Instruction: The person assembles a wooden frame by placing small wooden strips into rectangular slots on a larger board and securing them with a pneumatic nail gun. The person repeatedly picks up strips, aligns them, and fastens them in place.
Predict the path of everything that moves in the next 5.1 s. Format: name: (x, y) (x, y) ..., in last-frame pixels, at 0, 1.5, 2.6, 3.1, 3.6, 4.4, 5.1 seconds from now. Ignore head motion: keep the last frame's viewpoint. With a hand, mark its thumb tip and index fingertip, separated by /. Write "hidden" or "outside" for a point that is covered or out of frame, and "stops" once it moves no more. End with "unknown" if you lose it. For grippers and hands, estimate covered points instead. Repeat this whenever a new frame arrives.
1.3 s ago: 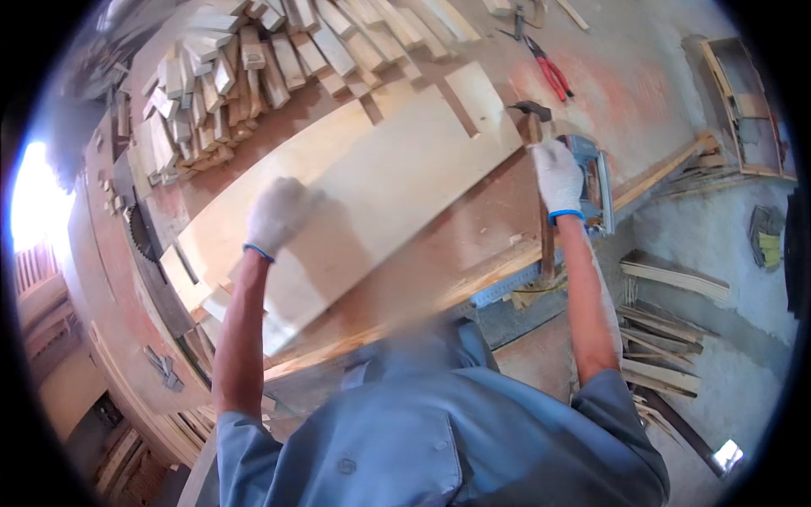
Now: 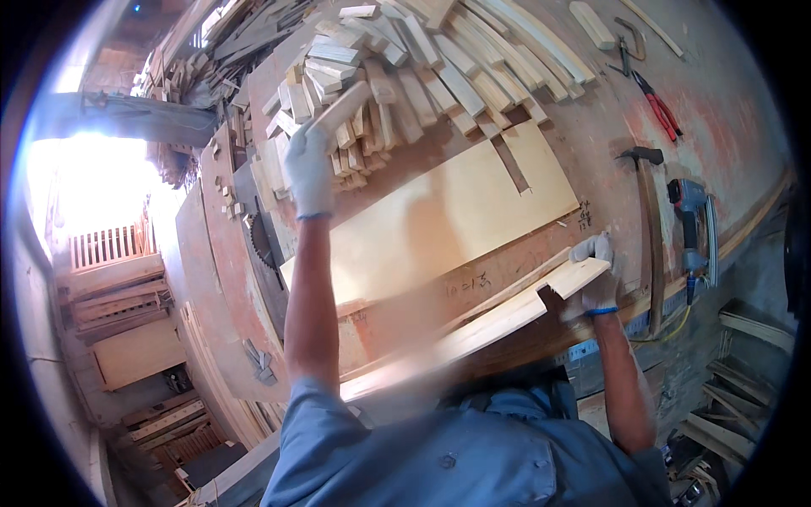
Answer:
slotted plywood panel: (475, 332) (484, 311) (535, 304) (540, 303) (558, 290) (572, 279) (565, 282)
short wooden strip: (338, 112) (566, 256) (575, 253) (574, 255) (571, 258) (574, 263) (578, 249)
left hand: (316, 129)/(316, 121) (565, 281)/(565, 257) (594, 272)/(595, 244) (597, 283)/(603, 247) (562, 277)/(572, 232) (569, 293)/(579, 239) (556, 268)/(567, 224)
right hand: (585, 243)/(580, 258) (566, 237)/(579, 220) (590, 232)/(558, 238) (566, 238)/(567, 224) (594, 261)/(590, 251) (590, 261)/(578, 256) (686, 265)/(698, 260)

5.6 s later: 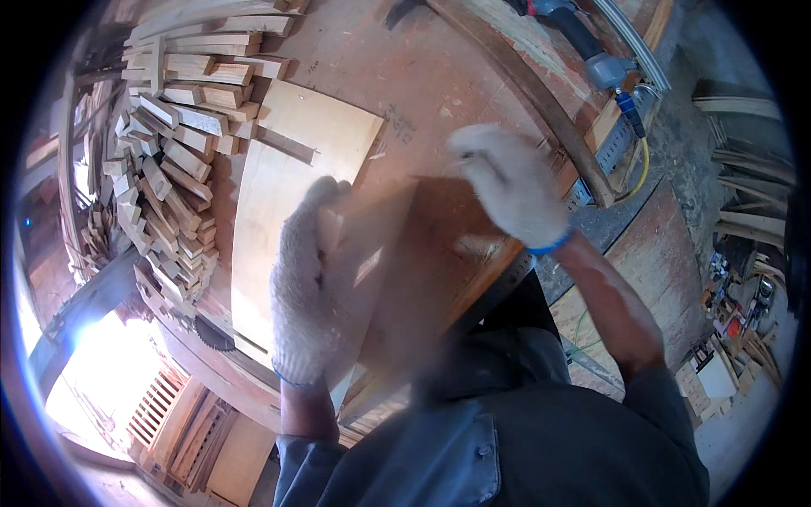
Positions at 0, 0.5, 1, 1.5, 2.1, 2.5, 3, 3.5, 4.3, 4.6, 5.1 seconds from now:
slotted plywood panel: (361, 285) (392, 343) (441, 322) (445, 321) (439, 313) (439, 312) (440, 315) (442, 315) (434, 319) (436, 330) (432, 325)
short wooden strip: (365, 205) (435, 269) (499, 258) (491, 262) (491, 260) (494, 260) (497, 261) (494, 262) (493, 257) (495, 246) hidden
grey and red pneumatic nail gun: (573, 30) (573, 30) (573, 30) (573, 30) (573, 30) (573, 30) (573, 30) (573, 30) (573, 30) (573, 30) (610, 186)
left hand: (342, 259)/(331, 185) (386, 287)/(398, 224) (472, 246)/(477, 215) (481, 249)/(454, 216) (472, 245)/(464, 216) (476, 243)/(471, 210) (480, 243)/(481, 219) (485, 244)/(479, 221) (475, 240)/(468, 212) (475, 235)/(471, 219) (480, 220)/(477, 208)
right hand: (470, 166)/(460, 144) (488, 304)/(491, 284) (512, 306)/(524, 296) (502, 304)/(515, 298) (504, 306)/(515, 299) (506, 303)/(517, 300) (505, 303)/(522, 302) (504, 305)/(515, 299) (504, 299)/(517, 297) (536, 282)/(550, 258) (593, 95)/(604, 67)

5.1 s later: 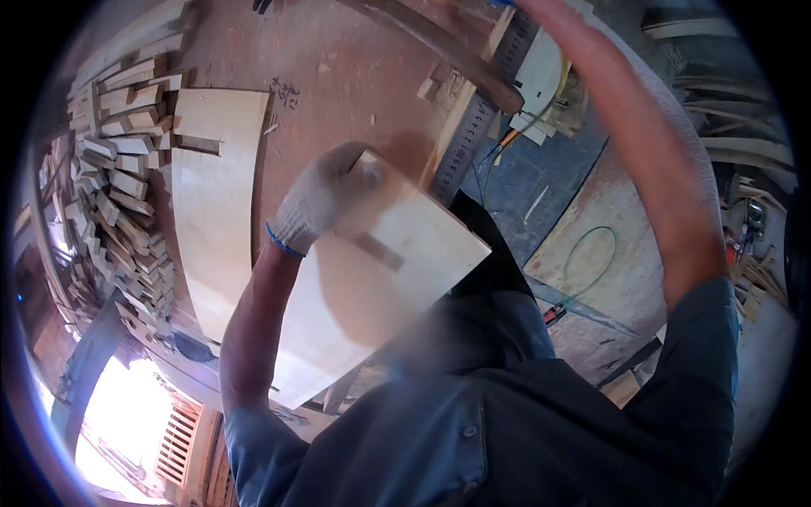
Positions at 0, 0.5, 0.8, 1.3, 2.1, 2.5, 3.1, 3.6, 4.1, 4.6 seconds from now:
slotted plywood panel: (355, 292) (352, 298) (348, 299) (356, 300) (373, 316) (371, 314) (379, 310) (374, 307) (367, 295) (373, 310)
grey and red pneumatic nail gun: (490, 71) (545, 271) (512, 278) (489, 270) (530, 279) (519, 266) (517, 268) (503, 252) (497, 237) (510, 249)
left hand: (376, 169)/(376, 160) (376, 174)/(377, 163) (380, 175)/(380, 157) (387, 166)/(385, 150) (440, 194)/(430, 161) (433, 185)/(429, 152) (356, 270)/(343, 267) (358, 266)/(342, 267) (341, 262)/(342, 267) (191, 200)/(183, 192)
right hand: (475, 11)/outside (545, 310)/(550, 273) (515, 315)/(523, 291) (495, 306)/(511, 267) (534, 320)/(542, 303) (517, 303)/(534, 288) (515, 306)/(521, 292) (507, 282)/(502, 265) (508, 278)/(507, 247) (523, 270)/(525, 273)

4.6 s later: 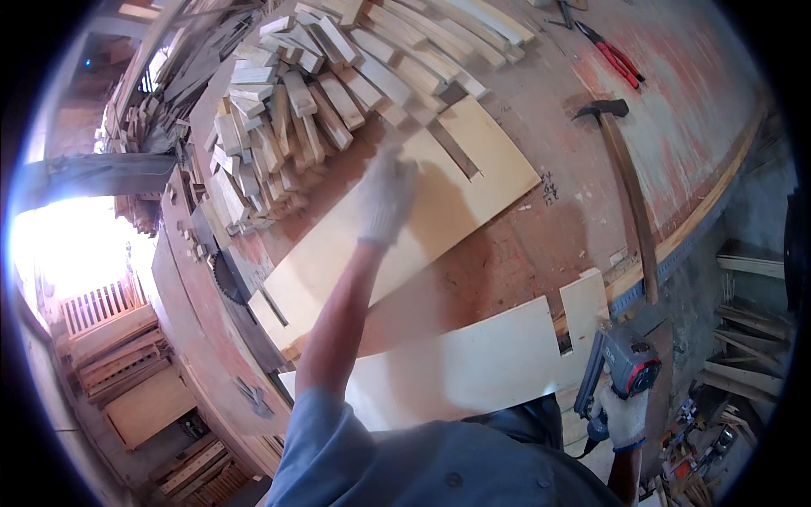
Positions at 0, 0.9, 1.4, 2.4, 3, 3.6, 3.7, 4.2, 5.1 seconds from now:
short wooden strip: hidden hidden (331, 38) (361, 74) (494, 256) (549, 310) (552, 314) (561, 308) (565, 300)
grey and red pneumatic nail gun: (621, 368) (619, 358) (617, 358) (613, 361) (610, 385) (605, 383) (605, 384) (616, 375) (623, 371)
left hand: (409, 165)/(398, 150) (382, 89)/(379, 57) (365, 53)/(356, 54) (327, 91)/(321, 82) (459, 219)/(466, 215) (552, 277)/(550, 276) (556, 287)/(558, 282) (548, 308)/(563, 283) (552, 311)/(570, 283)
right hand: (604, 387)/(605, 389) (597, 392)/(594, 398) (596, 394)/(599, 404) (591, 398)/(596, 387) (586, 410)/(593, 396) (577, 412)/(587, 396) (577, 412)/(586, 397) (587, 404)/(599, 387) (597, 400)/(600, 395)

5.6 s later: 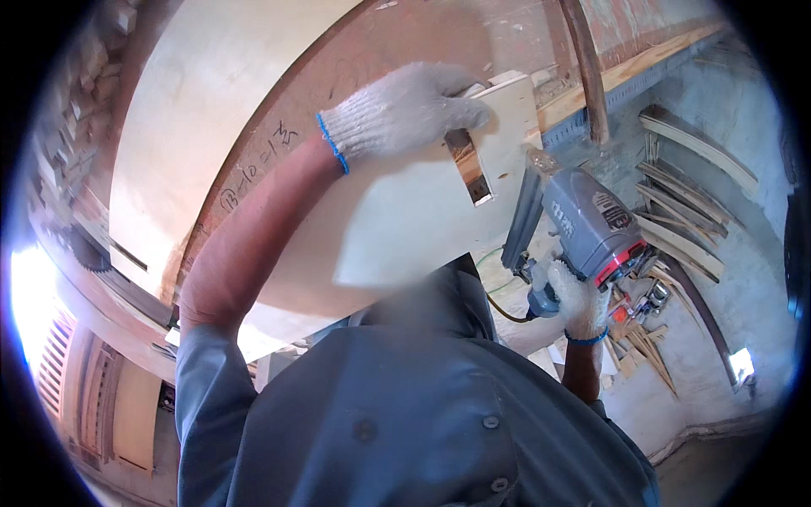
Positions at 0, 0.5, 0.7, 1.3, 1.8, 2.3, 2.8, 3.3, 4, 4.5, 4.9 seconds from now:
grey and red pneumatic nail gun: (580, 231) (599, 243) (594, 249) (578, 257) (570, 253) (572, 252) (574, 249) (579, 249) (590, 258) (563, 261) (565, 256)
left hand: (480, 115)/(473, 102) (479, 109)/(472, 101) (482, 108)/(479, 90) (482, 103)/(469, 99) (488, 102)/(477, 104) (489, 107)/(474, 110) (494, 106)/(477, 102) (492, 107)/(472, 105) (473, 87)/(472, 96) (486, 112)/(468, 109) (485, 111)/(464, 110)
right hand: (546, 264)/(551, 253) (572, 270)/(585, 246) (573, 274)/(572, 262) (561, 279)/(558, 266) (561, 270)/(555, 253) (564, 271)/(557, 252) (565, 270)/(557, 251) (569, 275)/(566, 257) (556, 304)/(563, 288) (542, 304)/(545, 294) (541, 299)/(546, 285)

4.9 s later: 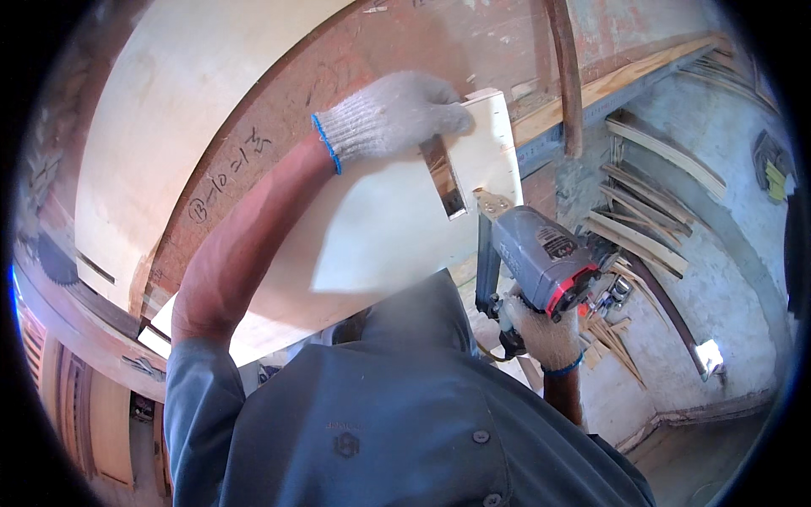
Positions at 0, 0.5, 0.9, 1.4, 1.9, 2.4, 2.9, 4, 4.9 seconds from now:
slotted plywood panel: (355, 234) (365, 249) (373, 261) (370, 262) (365, 260) (369, 262) (365, 262) (310, 219) (229, 236)
grey and red pneumatic nail gun: (535, 264) (543, 273) (549, 279) (534, 273) (547, 255) (547, 254) (541, 260) (550, 252) (524, 65)
left hand: (468, 125)/(444, 119) (486, 148)/(466, 135) (491, 169)/(464, 163) (490, 168)/(466, 161) (485, 127)/(463, 129) (485, 132)/(461, 138) (474, 100)/(459, 119) (280, 162)/(271, 179) (231, 174)/(229, 160)
right hand: (512, 304)/(516, 291) (523, 312)/(532, 294) (520, 321)/(533, 293) (510, 306)/(515, 290) (516, 285)/(525, 257) (520, 289)/(524, 279) (503, 297)/(510, 277) (519, 287)/(526, 268) (489, 143)/(490, 138)

